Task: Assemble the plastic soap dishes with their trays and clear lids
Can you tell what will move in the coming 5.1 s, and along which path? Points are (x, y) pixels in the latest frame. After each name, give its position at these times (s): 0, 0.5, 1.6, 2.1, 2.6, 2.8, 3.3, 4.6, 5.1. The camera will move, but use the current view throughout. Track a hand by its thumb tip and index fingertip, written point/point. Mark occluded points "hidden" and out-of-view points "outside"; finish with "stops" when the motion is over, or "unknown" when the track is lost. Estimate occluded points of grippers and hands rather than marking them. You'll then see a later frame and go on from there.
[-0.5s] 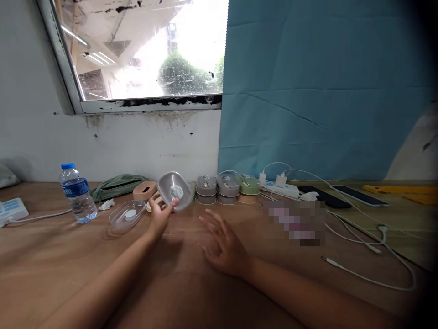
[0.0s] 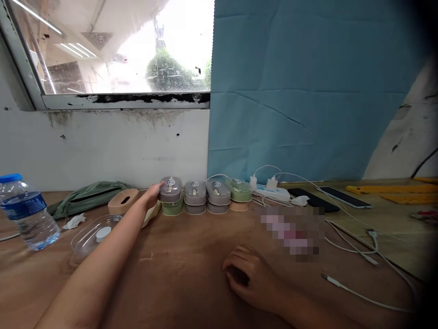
cream soap dish tray: (153, 211) (153, 211) hidden (198, 287) (194, 292) (195, 292) (194, 303) stops
pink slotted soap dish: (124, 201) (124, 201) (124, 201) (124, 201) (129, 198) (129, 198) (148, 201) (190, 290) (190, 293)
clear lid with sticker: (96, 236) (96, 236) (96, 236) (96, 236) (96, 236) (96, 236) (96, 236) (95, 232) (94, 218)
right hand: (234, 274)/(225, 274) (231, 265)/(223, 266) (229, 265)/(223, 267) (232, 292)/(215, 274) (232, 314)/(207, 298) (232, 314)/(207, 299) (227, 292)/(218, 257) outside/(199, 279) outside/(199, 279)

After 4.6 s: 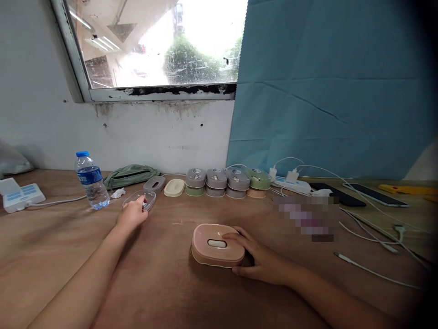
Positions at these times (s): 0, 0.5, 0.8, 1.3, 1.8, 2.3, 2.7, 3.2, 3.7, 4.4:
pink slotted soap dish: (218, 245) (218, 246) (218, 246) (218, 246) (222, 246) (218, 245) (218, 247) (220, 249) (222, 250) (224, 252)
clear lid with sticker: (140, 200) (146, 186) (183, 195) (217, 212) (219, 228) (220, 236) (221, 243) (223, 248) (226, 246) (228, 248)
cream soap dish tray: (174, 187) (174, 187) (174, 187) (174, 187) (174, 187) (174, 187) (174, 187) (174, 187) (175, 187) (172, 226)
left hand: (144, 209)/(147, 203) (148, 190)/(140, 191) (161, 197)/(156, 200) (198, 230)/(187, 228) (223, 270)/(213, 258) (187, 218)/(183, 213) (203, 263)/(206, 226) (206, 265)/(209, 230) (180, 204)/(180, 193) (177, 241)/(172, 238)
right hand: (238, 273)/(224, 239) (238, 273)/(224, 239) (238, 273)/(224, 238) (237, 272)/(232, 226) (225, 269)/(231, 222) (234, 259)/(228, 221) (239, 262)/(228, 226) (243, 268)/(231, 231) (247, 271)/(233, 233) (246, 277)/(235, 235)

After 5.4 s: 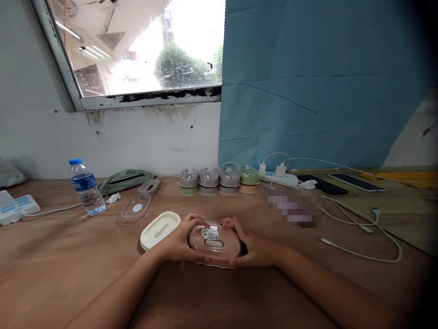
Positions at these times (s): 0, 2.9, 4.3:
pink slotted soap dish: (214, 244) (175, 184) (169, 186)
clear lid with sticker: (214, 239) (175, 179) (170, 181)
left hand: (206, 265)/(209, 229) (173, 193)/(169, 180) (145, 211)/(137, 212)
right hand: (235, 267)/(223, 228) (235, 234)/(230, 234) (233, 237)/(230, 238)

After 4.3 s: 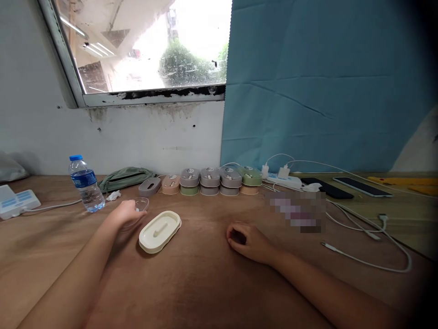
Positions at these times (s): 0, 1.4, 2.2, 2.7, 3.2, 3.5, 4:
cream soap dish tray: (160, 231) (160, 231) (208, 253) (214, 258) stops
gray slotted soap dish: (150, 186) (226, 233) (222, 238) (217, 242) (215, 245) stops
clear lid with sticker: (139, 207) (129, 214) (129, 214) (129, 214) (129, 212) (164, 190) (206, 222)
left hand: (145, 210)/(137, 210) (193, 248)/(197, 217) (200, 270)/(197, 214) (196, 264)/(191, 214) (143, 211)/(139, 201) (158, 192)/(151, 190) (188, 214)/(184, 210)
right hand: (234, 240)/(231, 241) (235, 255)/(224, 224) (231, 257)/(226, 229) (226, 270)/(217, 227) (229, 274)/(215, 230) (227, 272)/(216, 227) (224, 261)/(224, 220)

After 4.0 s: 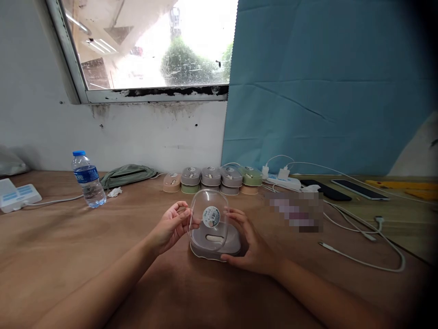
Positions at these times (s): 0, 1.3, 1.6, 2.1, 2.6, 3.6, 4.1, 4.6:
cream soap dish tray: (214, 256) (214, 256) (214, 256) (213, 262) stops
clear lid with sticker: (209, 218) (211, 227) (216, 228) (214, 236) stops
left hand: (190, 211)/(186, 207) (189, 213)/(196, 207) (196, 237)/(196, 210) (195, 260)/(204, 225) (192, 263)/(202, 232) (192, 261)/(197, 240) (193, 261)/(197, 236) (195, 265)/(209, 225)
right hand: (225, 256)/(225, 217) (228, 246)/(238, 238) (232, 239)/(244, 237) (230, 249)/(237, 248) (231, 273)/(232, 258) (230, 272)/(232, 265) (231, 275)/(216, 223) (231, 274)/(216, 222)

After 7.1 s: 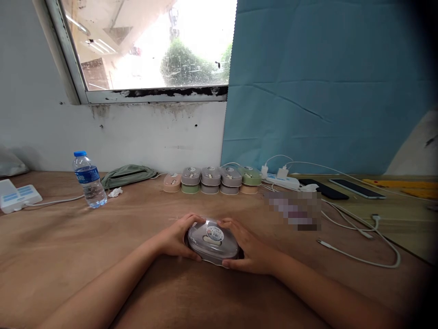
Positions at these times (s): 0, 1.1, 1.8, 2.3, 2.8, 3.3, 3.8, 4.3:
gray slotted soap dish: (212, 244) (213, 242) (200, 209) (161, 177) (167, 176) (172, 175) stops
clear lid with sticker: (213, 238) (214, 236) (201, 205) (161, 176) (168, 174) (173, 171) stops
left hand: (198, 264)/(206, 224) (197, 262)/(202, 215) (208, 223)/(193, 207) (158, 189)/(156, 182) unknown
right hand: (226, 266)/(218, 226) (232, 271)/(219, 224) (203, 228)/(213, 200) (220, 243)/(211, 234) (229, 247)/(221, 247) (228, 246)/(222, 246) (228, 246)/(230, 248) (227, 239)/(236, 245)

